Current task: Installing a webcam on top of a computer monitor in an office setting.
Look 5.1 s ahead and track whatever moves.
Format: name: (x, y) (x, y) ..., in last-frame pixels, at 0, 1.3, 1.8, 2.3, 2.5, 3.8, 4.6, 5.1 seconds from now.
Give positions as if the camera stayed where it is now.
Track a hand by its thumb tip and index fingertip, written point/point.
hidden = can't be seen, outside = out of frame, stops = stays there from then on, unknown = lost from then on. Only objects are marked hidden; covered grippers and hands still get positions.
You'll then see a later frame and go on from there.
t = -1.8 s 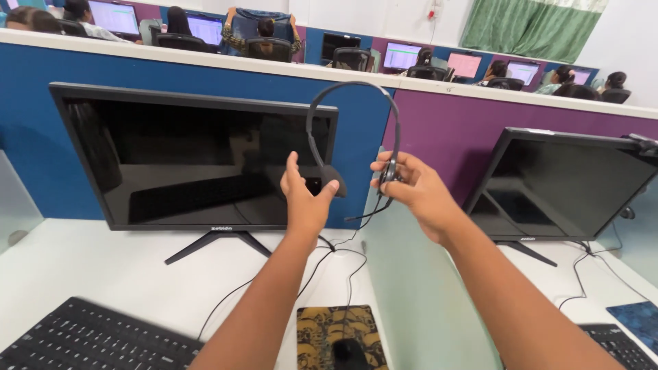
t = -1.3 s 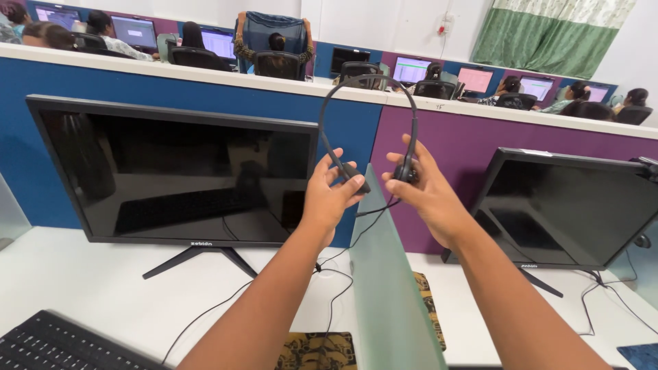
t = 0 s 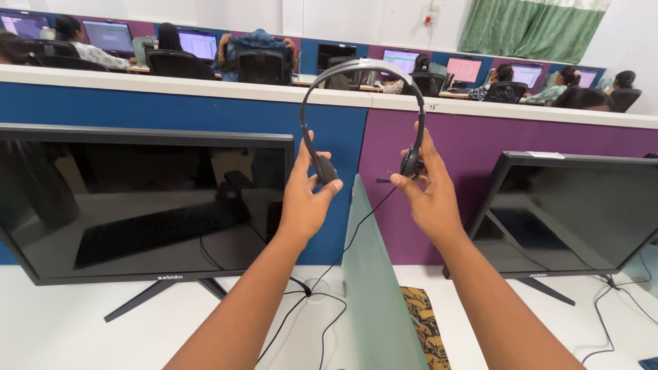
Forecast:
black headset with microphone: (363, 123) (360, 212) (356, 215) (368, 225) (363, 211) (365, 153) (356, 167) (357, 191)
left hand: (338, 186)/(306, 132) (347, 252)/(324, 219) (348, 234)/(321, 198) (339, 218)/(341, 207) (329, 203)/(329, 193) (364, 153)/(363, 142) (381, 182)/(387, 165) (373, 197)/(378, 194)
right hand: (391, 179)/(419, 124) (380, 228)/(397, 204) (358, 237)/(368, 179) (404, 212)/(413, 192) (408, 235)/(405, 226) (362, 186)/(364, 161) (371, 194)/(381, 196) (390, 190)/(394, 190)

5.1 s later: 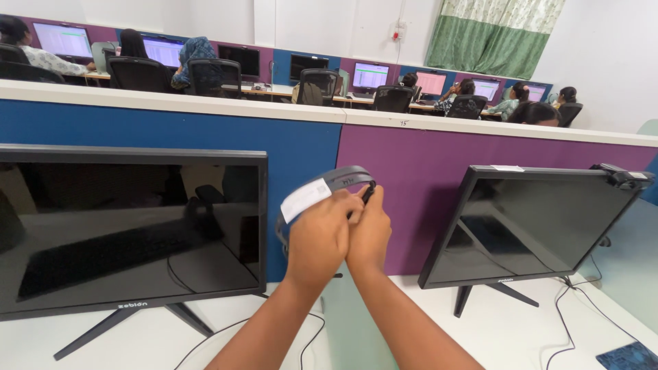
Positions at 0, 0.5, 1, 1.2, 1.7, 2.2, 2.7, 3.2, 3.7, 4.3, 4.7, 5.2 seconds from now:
black headset with microphone: (325, 203) (341, 194) (347, 188) (356, 179) (357, 206) (342, 244) (340, 232) (346, 223) (341, 219) (339, 213) stops
left hand: (341, 209)/(346, 206) (308, 214)/(285, 198) (319, 203)/(308, 187) (323, 195)/(312, 178) (324, 234)/(316, 216) (315, 254)/(311, 242) (321, 230)/(319, 225) (330, 222)/(339, 203) (329, 234)/(339, 215) (334, 229)/(333, 205) (333, 231)/(333, 207) (331, 221)/(333, 203)
right hand: (360, 201)/(364, 201) (374, 195)/(378, 191) (375, 190)/(384, 184) (365, 196)/(385, 186) (372, 229)/(384, 221) (363, 233)/(361, 210) (345, 238)/(345, 221) (345, 247)/(341, 213) (337, 247)/(335, 231) (341, 236)/(339, 206) (334, 243)/(332, 215) (337, 227)/(333, 212)

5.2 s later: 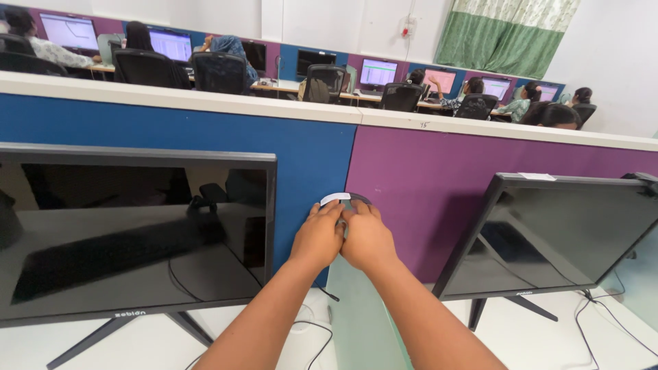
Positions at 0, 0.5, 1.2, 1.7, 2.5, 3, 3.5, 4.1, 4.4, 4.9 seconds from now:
black clip-on webcam with white label: (649, 184) (649, 184) (649, 184) (649, 184) (649, 184) (648, 180) (642, 180) (620, 181) (609, 181) (600, 181)
left hand: (338, 226)/(340, 206) (388, 228)/(387, 197) (587, 248)/(586, 203) (615, 218)/(601, 175) (581, 199)/(577, 168) (581, 200)/(577, 168) (578, 197)/(575, 166) (583, 194)/(573, 166) (592, 192)/(573, 167) (609, 189)/(573, 161)
right hand: (345, 233)/(340, 217) (387, 231)/(390, 206) (587, 246)/(598, 213) (645, 223)/(657, 195) (644, 196)/outside (637, 197)/outside (628, 195)/(652, 176) (605, 197)/(628, 179) (595, 200)/(616, 175) (584, 192)/(605, 173)

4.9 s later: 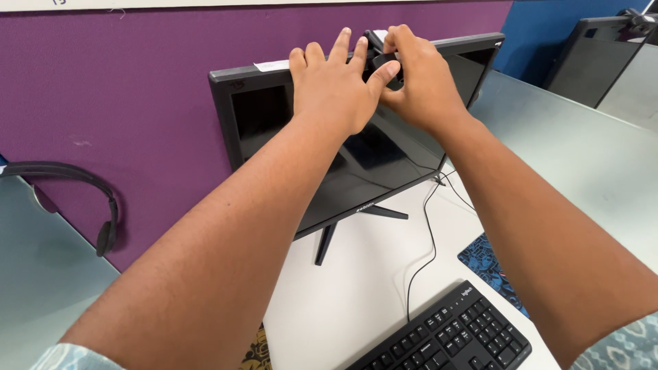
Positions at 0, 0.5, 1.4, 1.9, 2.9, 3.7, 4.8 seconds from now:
black clip-on webcam with white label: (383, 58) (379, 52) (396, 26) (396, 22) (371, 60) stops
left hand: (393, 67)/(359, 35) (397, 71)/(355, 34) (407, 87)/(364, 44) (409, 90)/(364, 45) (380, 145)/(348, 45) (378, 148)/(342, 33) (368, 150)/(342, 27)
right hand: (376, 79)/(391, 45) (384, 68)/(390, 38) (396, 54)/(414, 12) (400, 47)/(416, 4) (375, 91)/(376, 36) (377, 85)/(356, 42) (382, 88)/(351, 44)

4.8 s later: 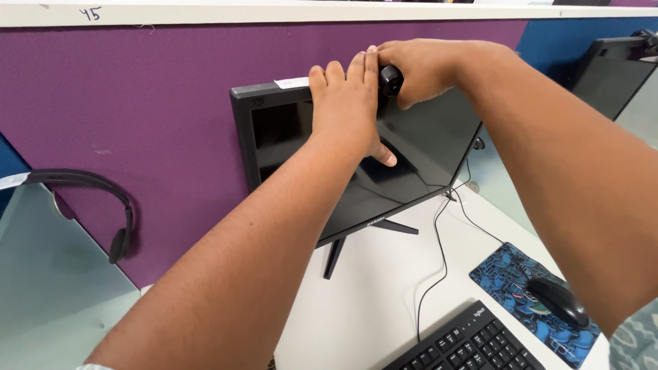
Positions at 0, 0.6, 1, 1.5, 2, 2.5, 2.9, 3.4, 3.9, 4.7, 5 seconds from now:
black clip-on webcam with white label: (391, 78) (396, 83) (397, 81) (404, 76) (405, 81) (428, 77) (427, 78) stops
left hand: (388, 169)/(367, 44) (387, 171)/(370, 44) (382, 169)/(367, 47) (383, 173)/(369, 50) (382, 177)/(369, 57) (382, 179)/(383, 67) (380, 179)/(381, 68) (380, 180)/(382, 68) (381, 180)/(382, 69) stops
right hand: (403, 106)/(373, 60) (410, 107)/(385, 59) (403, 115)/(399, 60) (413, 97)/(410, 54) (422, 105)/(405, 63) (449, 100)/(428, 61) (446, 104)/(424, 62) (448, 104)/(426, 65) (445, 105)/(434, 64) (444, 108)/(430, 67) (444, 114)/(429, 64)

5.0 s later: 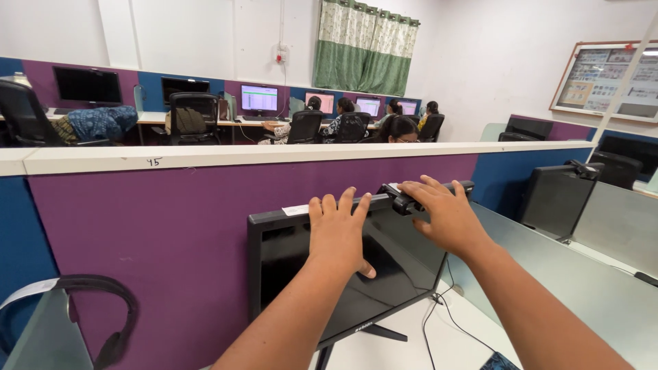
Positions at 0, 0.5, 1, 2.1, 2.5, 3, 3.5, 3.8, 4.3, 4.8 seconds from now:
left hand: (368, 280)/(366, 192) (369, 276)/(368, 194) (362, 271)/(358, 200) outside outside unknown
right hand: (417, 223)/(401, 185) (416, 225)/(398, 186) (394, 232)/(384, 188) outside outside unknown

